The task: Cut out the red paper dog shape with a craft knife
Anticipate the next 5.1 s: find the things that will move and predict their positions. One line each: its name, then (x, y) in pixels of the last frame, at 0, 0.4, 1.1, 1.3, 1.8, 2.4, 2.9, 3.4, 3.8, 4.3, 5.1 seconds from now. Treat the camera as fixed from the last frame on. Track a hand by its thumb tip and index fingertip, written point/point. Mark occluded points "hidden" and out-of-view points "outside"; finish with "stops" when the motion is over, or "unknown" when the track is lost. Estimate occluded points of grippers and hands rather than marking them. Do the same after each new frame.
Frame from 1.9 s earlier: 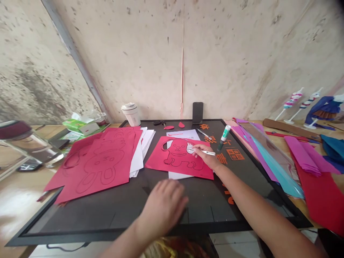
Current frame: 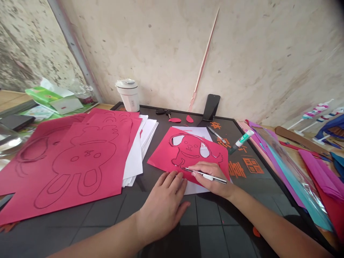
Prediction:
red paper sheet with dog drawing: (189, 157) (189, 157) (189, 158) (189, 157) (190, 157) (190, 157) (190, 157) (188, 157) (190, 158) (190, 158) (201, 170)
white and silver craft knife: (206, 176) (202, 175) (201, 178) (202, 178) (204, 178) (203, 176) (202, 180) (207, 170) (210, 173) (210, 172) (211, 169)
right hand: (193, 173)/(186, 170) (191, 173)/(182, 170) (189, 173)/(182, 170) (190, 172)/(182, 171) (192, 173)/(185, 173) (190, 172)/(182, 169) (190, 174)/(181, 172) (194, 168)/(189, 163) (197, 175)/(192, 173) (197, 172)/(192, 170) (197, 170)/(193, 168)

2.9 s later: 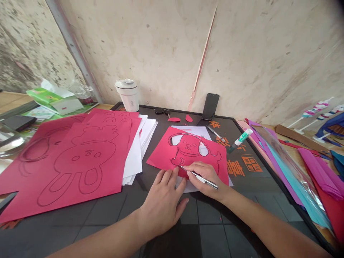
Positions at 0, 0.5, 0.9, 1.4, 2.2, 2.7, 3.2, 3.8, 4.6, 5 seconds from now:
red paper sheet with dog drawing: (189, 156) (187, 156) (189, 157) (189, 157) (199, 168) stops
white and silver craft knife: (200, 178) (206, 168) (209, 171) (209, 170) (210, 167) (209, 170) (213, 168) (214, 169) (216, 176) (218, 178)
left hand: (186, 197)/(184, 181) (186, 197)/(186, 179) (186, 196)/(185, 179) (187, 197)/(185, 178) (183, 193)/(185, 179) (183, 193)/(184, 180) (183, 193)/(185, 180) (184, 193)/(187, 177) (184, 194)/(192, 178) (185, 195)/(191, 178)
right hand: (189, 172)/(180, 171) (193, 166)/(188, 162) (196, 173)/(191, 172) (195, 170)/(191, 169) (196, 169)/(192, 167) (196, 172)/(191, 170) (200, 169)/(195, 168) (200, 169)/(196, 170) (203, 173)/(197, 175) (204, 175)/(198, 178)

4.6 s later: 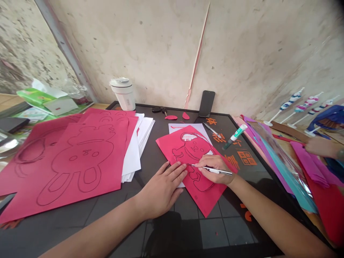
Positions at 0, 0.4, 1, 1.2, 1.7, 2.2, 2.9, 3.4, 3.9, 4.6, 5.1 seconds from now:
red paper sheet with dog drawing: (197, 163) (196, 162) (195, 164) (195, 164) (195, 164) (196, 164) (188, 166) (186, 167) (187, 169) (182, 143) (189, 151)
white and silver craft knife: (212, 170) (214, 172) (210, 182) (211, 184) (213, 187) (215, 190) (219, 170) (212, 176) (201, 161) (236, 164) (239, 184)
left hand: (182, 189)/(189, 173) (183, 189)/(189, 173) (183, 188)/(192, 176) (183, 188)/(192, 176) (183, 188)/(191, 177) (184, 188)/(192, 176) (182, 187)/(188, 178) (181, 188)/(185, 183) (184, 193)/(191, 190) (185, 159)/(192, 156) (181, 161)/(185, 163)
right hand: (200, 168)/(194, 170) (201, 169)/(196, 173) (200, 172)/(195, 174) (201, 175)/(196, 177) (202, 177)/(197, 180) (203, 179)/(197, 182) (206, 165)/(202, 166) (201, 168)/(194, 163) (193, 157)/(187, 151) (220, 147)/(212, 146) (225, 166)/(215, 162)

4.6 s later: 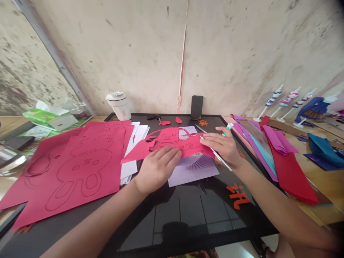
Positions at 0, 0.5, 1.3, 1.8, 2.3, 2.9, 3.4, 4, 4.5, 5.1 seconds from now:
red paper sheet with dog drawing: (171, 144) (179, 151) (175, 149) (173, 150) stops
white and silver craft knife: (219, 158) (224, 176) (208, 155) (208, 154) (203, 154) (204, 156) (205, 156) (202, 163) (202, 166) (203, 168)
left hand: (174, 158)/(181, 155) (174, 161)/(179, 163) (188, 189)/(187, 181) (186, 184)/(186, 171) (186, 185)/(190, 167) (188, 185)/(188, 169) (185, 160)/(188, 154) (185, 163)/(190, 155) stops
right hand: (205, 144)/(198, 144) (212, 162)/(203, 159) (197, 152)/(191, 148) (195, 153)/(192, 152) (192, 150)/(190, 150) (193, 153)/(191, 155) (194, 152)/(192, 155) (193, 155)/(191, 158) (194, 157)/(191, 158) (194, 159)/(190, 160)

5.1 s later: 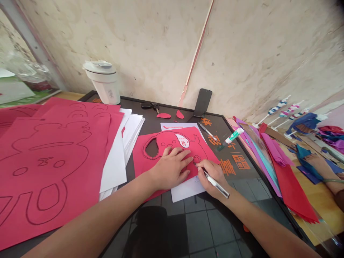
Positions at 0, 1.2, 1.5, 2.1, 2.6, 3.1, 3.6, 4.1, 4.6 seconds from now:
white and silver craft knife: (213, 181) (218, 172) (219, 168) (220, 168) (219, 167) (219, 164) (219, 162) (220, 160) (221, 159)
right hand: (201, 168)/(197, 169) (202, 167)/(199, 168) (203, 166)/(199, 167) (204, 166)/(201, 167) (203, 166)/(200, 167) (203, 166)/(200, 166) (203, 165)/(200, 164) (204, 165)/(202, 163) (207, 165)/(204, 163)

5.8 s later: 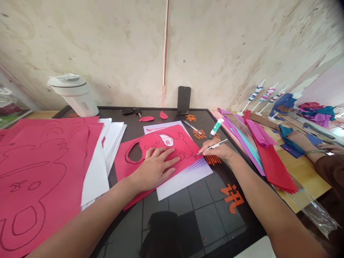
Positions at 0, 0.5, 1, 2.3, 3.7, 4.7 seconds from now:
red paper sheet with dog drawing: (159, 155) (160, 155) (162, 156) (171, 154) (171, 162) (168, 159)
white and silver craft knife: (213, 146) (225, 139) (204, 145) (212, 144) (193, 154) (190, 155)
left hand: (173, 167)/(179, 160) (174, 168)/(179, 162) (173, 180)/(180, 177) (165, 165)/(162, 153) (173, 189)/(182, 184) (178, 194)/(187, 189)
right hand: (202, 155)/(199, 153) (212, 141)/(208, 141) (194, 145)/(198, 144) (199, 143)/(206, 139) (188, 150)/(188, 151) (186, 150)/(183, 155)

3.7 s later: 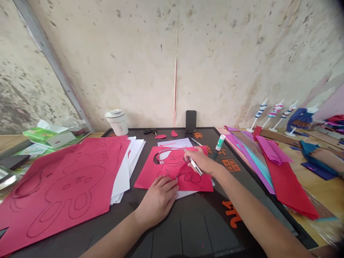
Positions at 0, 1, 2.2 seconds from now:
white and silver craft knife: (194, 164) (191, 165) (194, 175)
left hand: (176, 194)/(184, 191) (180, 199)/(189, 196) (176, 181)/(171, 177)
right hand: (190, 160)/(190, 161) (188, 160)/(185, 164) (187, 175)/(189, 173)

